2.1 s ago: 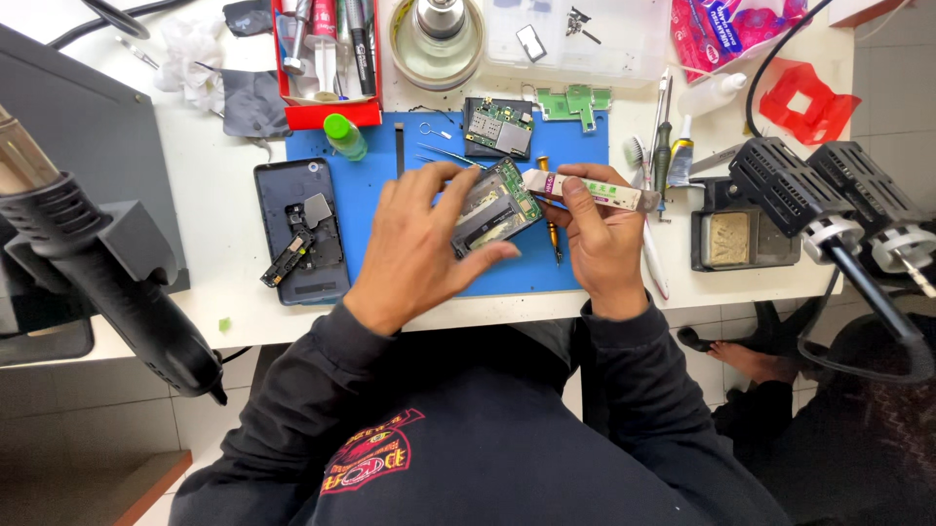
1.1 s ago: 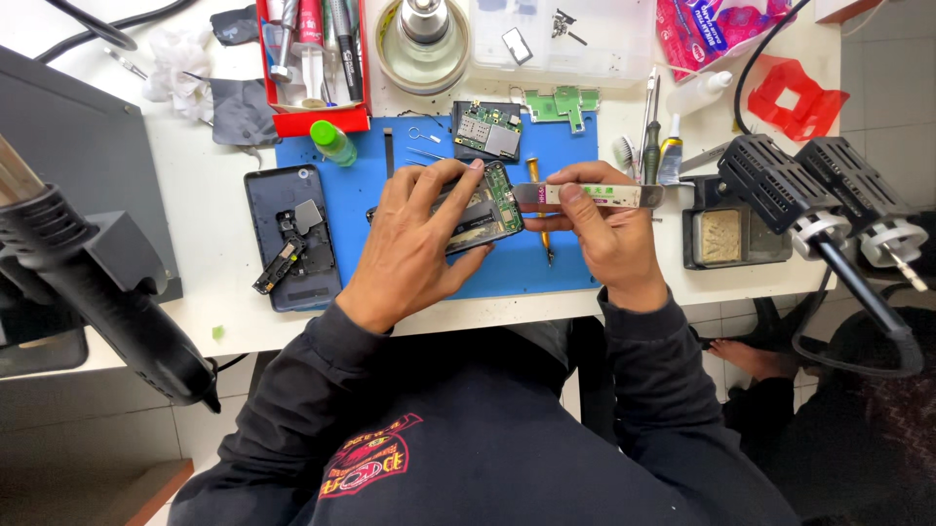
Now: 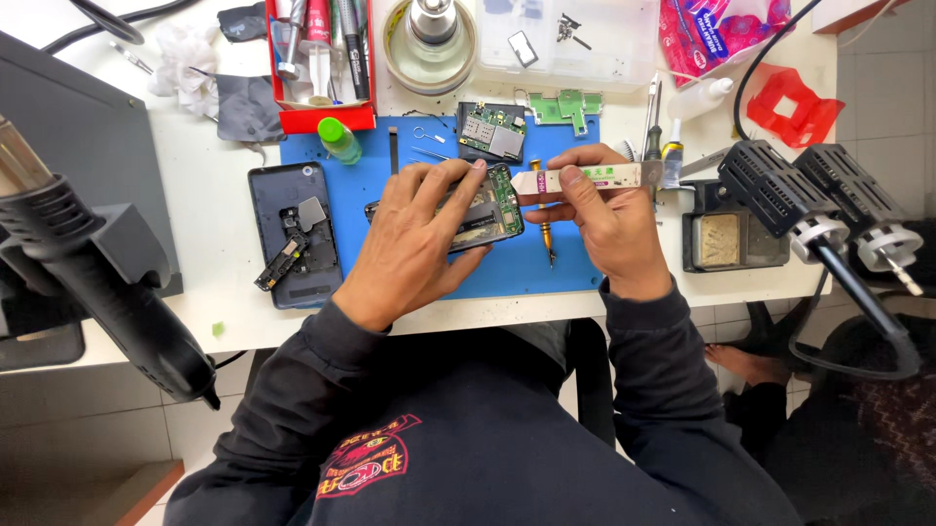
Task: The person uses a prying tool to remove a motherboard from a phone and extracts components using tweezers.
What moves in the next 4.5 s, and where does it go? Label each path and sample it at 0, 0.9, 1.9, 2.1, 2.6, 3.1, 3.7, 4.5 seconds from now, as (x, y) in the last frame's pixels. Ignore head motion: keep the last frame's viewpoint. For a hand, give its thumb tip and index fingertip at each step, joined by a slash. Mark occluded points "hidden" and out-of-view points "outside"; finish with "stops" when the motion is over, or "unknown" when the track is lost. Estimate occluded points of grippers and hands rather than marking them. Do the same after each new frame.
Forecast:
open phone chassis: (461, 213) (462, 215) (457, 224) (461, 228) (459, 229) (460, 228) (461, 229) (449, 230)
flat metal prying tool with label: (589, 180) (571, 226) (536, 242) (549, 238) (549, 244) (552, 237) (561, 203) (530, 219)
small narrow green circuit board: (505, 199) (505, 198) (501, 214) (507, 217) (507, 219) (508, 215) (508, 213) (501, 216)
left hand: (483, 242)/(488, 165) (483, 246)/(481, 172) (479, 251)/(477, 182) (483, 260)/(486, 195) (484, 261)/(486, 199) (485, 258)/(486, 196) (487, 261)/(488, 197) (474, 256)/(480, 203)
right hand: (570, 167)/(555, 164) (519, 208)/(514, 195) (514, 221)/(489, 213) (524, 220)/(500, 210) (533, 219)/(499, 220) (523, 214)/(503, 214) (518, 194)/(511, 184) (498, 185)/(500, 185)

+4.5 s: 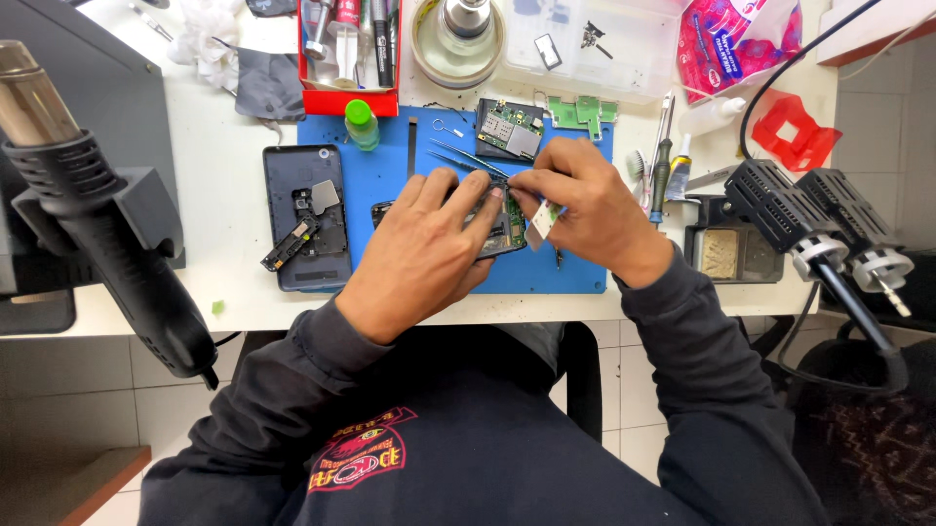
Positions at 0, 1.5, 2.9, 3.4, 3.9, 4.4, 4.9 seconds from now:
open phone chassis: (462, 225) (461, 222) (463, 217) (462, 219) (463, 220) (467, 205) (467, 205)
flat metal prying tool with label: (543, 221) (539, 227) (566, 176) (562, 162) (576, 148) (603, 167) (592, 169)
small narrow green circuit board: (515, 215) (514, 208) (511, 205) (513, 209) (512, 206) (504, 186) (507, 192)
left hand: (484, 253)/(496, 200) (483, 248)/(495, 196) (481, 248)/(492, 190) (479, 250)/(494, 193) (480, 251)/(491, 189) (489, 231)/(483, 148) (489, 229)/(488, 153)
right hand: (513, 184)/(516, 184) (521, 174)/(526, 181) (524, 176)/(518, 162) (512, 176)/(508, 168) (521, 160)/(517, 153) (609, 151)/(556, 143) (550, 166)/(540, 156)

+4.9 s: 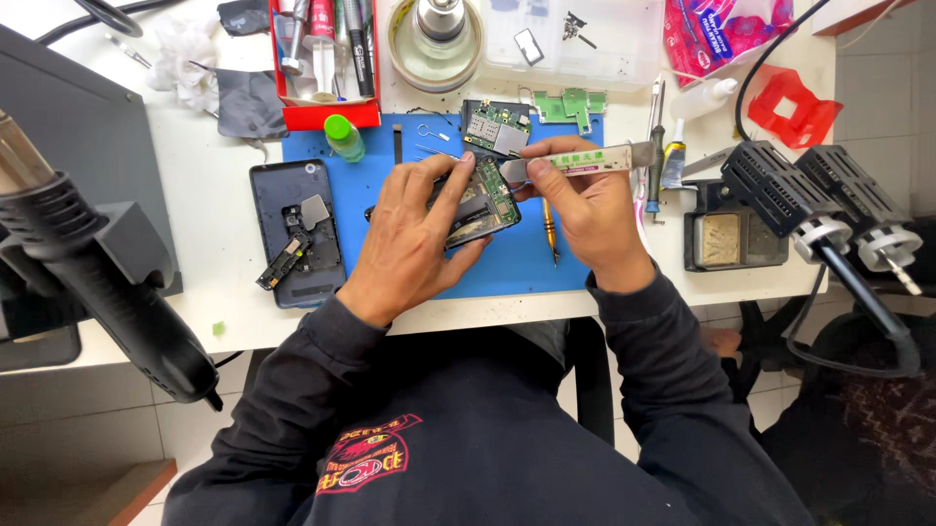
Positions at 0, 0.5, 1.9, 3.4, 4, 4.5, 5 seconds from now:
open phone chassis: (458, 207) (457, 211) (458, 203) (446, 193) stops
flat metal prying tool with label: (582, 162) (579, 161) (575, 152) (572, 168) (563, 171) (557, 178) (563, 157)
small narrow green circuit board: (497, 191) (497, 193) (497, 190) (480, 168) stops
left hand: (483, 230)/(474, 155) (482, 231)/(478, 158) (477, 227)/(480, 149) (471, 210)/(452, 133) (464, 216)/(455, 142) stops
right hand: (539, 163)/(528, 153) (536, 160)/(528, 154) (537, 150)/(526, 145) (530, 169)/(522, 168) (520, 178)/(509, 175) (512, 179)/(504, 175) (523, 167)/(514, 169)

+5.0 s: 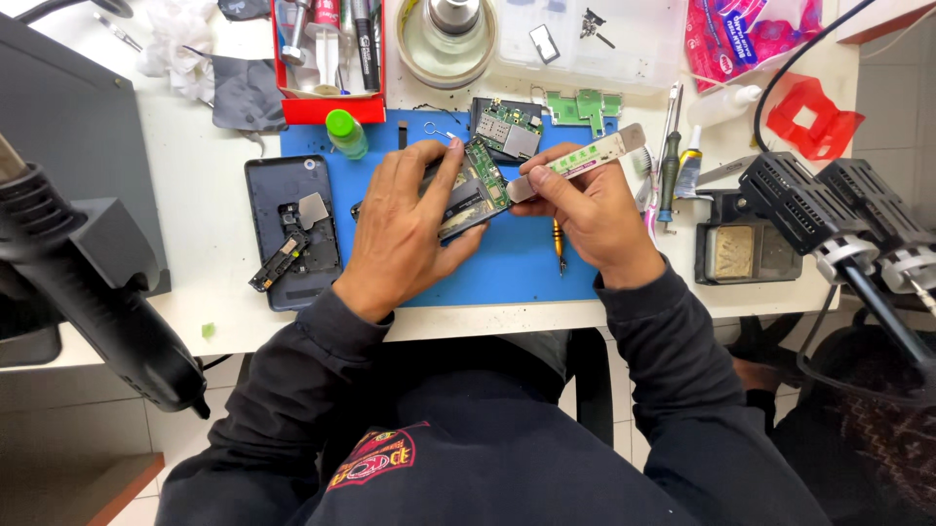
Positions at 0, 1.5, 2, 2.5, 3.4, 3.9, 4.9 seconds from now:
flat metal prying tool with label: (576, 162) (571, 162) (571, 165) (551, 201) (510, 245) (569, 227) (594, 179)
small narrow green circuit board: (487, 174) (488, 172) (491, 172) (481, 171) (491, 169) (504, 165) (529, 158)
right hand: (534, 172)/(523, 172) (528, 169)/(520, 165) (519, 170)/(513, 167) (500, 184)/(495, 175) (481, 207)/(480, 195) (552, 190)/(523, 175) (540, 159)/(536, 150)

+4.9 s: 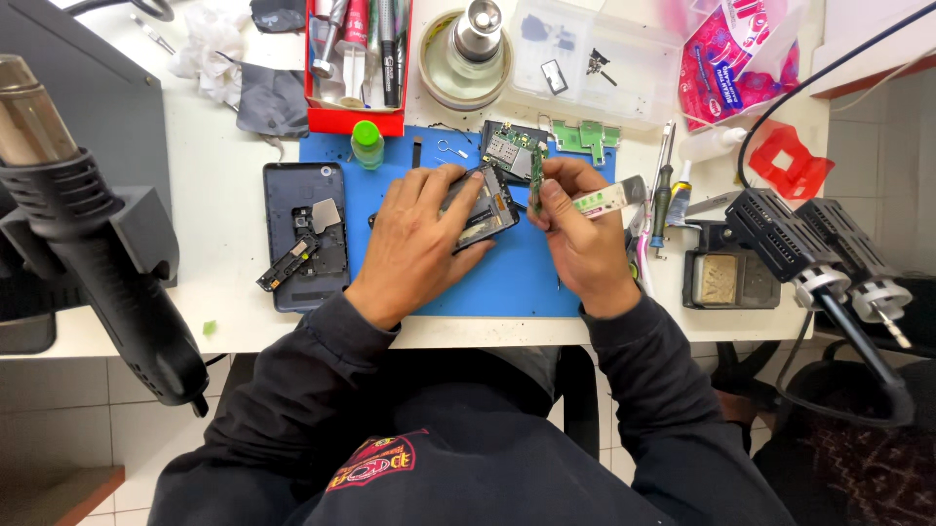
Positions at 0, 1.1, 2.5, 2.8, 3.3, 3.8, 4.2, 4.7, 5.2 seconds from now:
open phone chassis: (459, 213) (465, 236) (465, 236) (465, 236) (440, 241) (473, 216) (457, 236) (468, 233) (504, 226)
flat metal prying tool with label: (597, 202) (585, 194) (579, 194) (573, 197) (416, 210) (341, 206) (507, 167) (598, 191) (593, 204)
small narrow green circuit board: (537, 178) (533, 212) (506, 212) (495, 212) (370, 197) (333, 187) (343, 195) stops
left hand: (481, 237)/(480, 176) (521, 198)/(514, 177) (484, 195)/(496, 181) (471, 209)/(483, 175) (480, 281)/(460, 245) (463, 285)/(454, 245) (466, 275)/(454, 216) (470, 270)/(456, 193) (502, 262)/(478, 182)
right hand: (547, 180)/(543, 172) (537, 206)/(523, 190) (519, 215)/(509, 210) (510, 218)/(509, 194) (411, 205)/(403, 200) (370, 200)/(364, 196) (473, 178)/(469, 146) (588, 199)/(602, 179) (576, 208)/(603, 184)

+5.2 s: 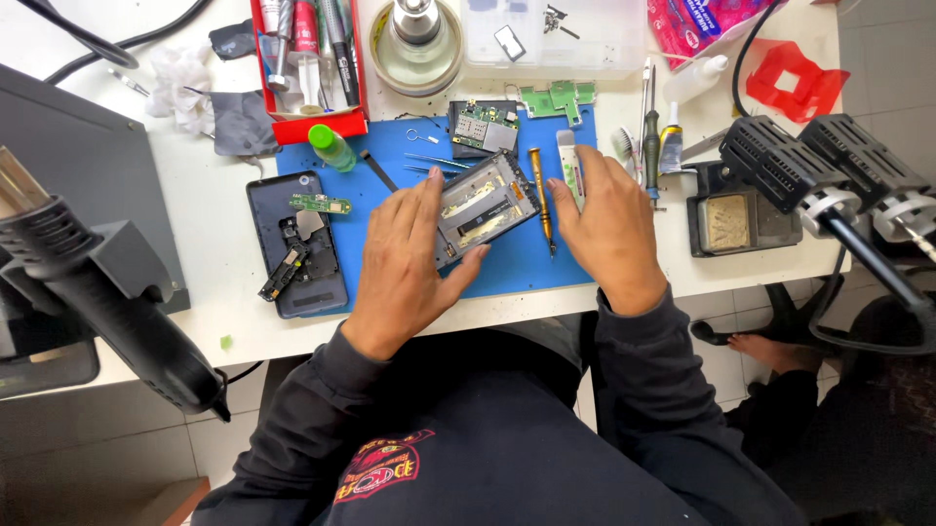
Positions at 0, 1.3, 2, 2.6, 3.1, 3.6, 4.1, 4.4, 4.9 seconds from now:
open phone chassis: (475, 209) (457, 210) (470, 224) (468, 223) (463, 222) (463, 225) (464, 223) (470, 188) (434, 207)
flat metal prying tool with label: (570, 171) (553, 196) stops
left hand: (483, 245)/(439, 170) (475, 242)/(369, 162) (484, 255)/(401, 178) (476, 258)/(369, 169) (478, 267)/(350, 162) (476, 270)/(324, 165) (477, 263)/(381, 154) (440, 240)/(354, 163) (396, 199)/(394, 144)
right hand: (554, 178)/(580, 149) (514, 187)/(521, 191) (482, 189)/(484, 191) (543, 115)/(534, 138) (579, 128)/(571, 126) (564, 181)/(549, 154) (498, 253)/(489, 187) (497, 247)/(522, 185) (520, 235)/(523, 192)

